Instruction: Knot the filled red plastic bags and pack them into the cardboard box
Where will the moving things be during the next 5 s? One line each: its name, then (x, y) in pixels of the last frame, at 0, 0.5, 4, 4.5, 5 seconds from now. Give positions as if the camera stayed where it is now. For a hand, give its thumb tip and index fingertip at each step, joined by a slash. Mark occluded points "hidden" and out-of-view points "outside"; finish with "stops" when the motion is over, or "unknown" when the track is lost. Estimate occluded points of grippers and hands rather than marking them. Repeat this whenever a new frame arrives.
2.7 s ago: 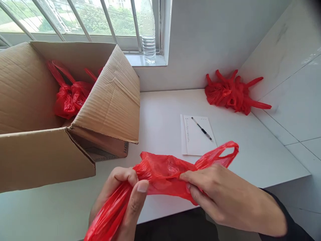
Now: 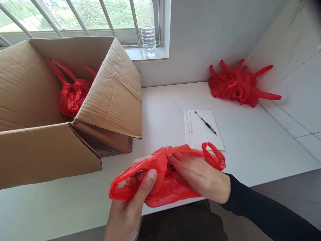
red plastic bag: (168, 177) (168, 178) (175, 184) (179, 170) (180, 164)
left hand: (157, 170)/(157, 159) (151, 169)/(156, 170) (185, 189)/(188, 170) (162, 173)/(169, 147) (168, 175)/(172, 152)

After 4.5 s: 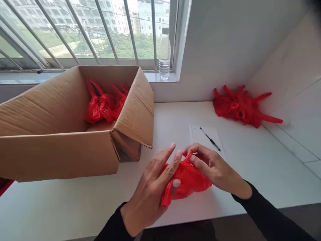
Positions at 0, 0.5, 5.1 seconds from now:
red plastic bag: (188, 178) (188, 174) (85, 123)
left hand: (172, 181)/(181, 156) (175, 186)/(181, 163) unknown
right hand: (191, 157)/(189, 161) (200, 170)/(196, 166) unknown

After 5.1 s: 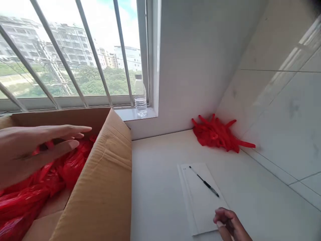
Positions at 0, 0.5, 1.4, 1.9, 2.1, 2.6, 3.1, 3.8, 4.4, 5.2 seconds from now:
red plastic bag: hidden (207, 132) outside outside outside outside outside outside outside outside

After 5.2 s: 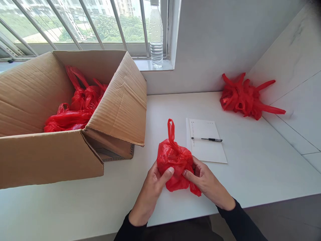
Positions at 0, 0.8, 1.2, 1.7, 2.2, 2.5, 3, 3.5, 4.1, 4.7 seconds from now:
red plastic bag: (176, 165) (173, 168) (174, 165) (175, 165) (186, 167) (185, 172) (183, 174) (181, 171) (181, 173) (184, 171)
left hand: (174, 167)/(175, 158) (173, 163)/(171, 154) (172, 167)/(170, 154) (181, 174)/(174, 158) (150, 165)/(158, 159) (175, 172)/(183, 165) (175, 170)/(177, 175) (170, 169)/(173, 157) (163, 162)/(168, 159) (161, 173)/(144, 178)
right hand: (184, 168)/(179, 159) (183, 175)/(178, 158) (185, 168)/(181, 168) (189, 163)/(183, 162) (200, 162)/(201, 174) (198, 162)/(193, 163) (191, 167)/(188, 168) (189, 167)/(189, 161) (205, 157)/(202, 157) (222, 171)/(224, 173)

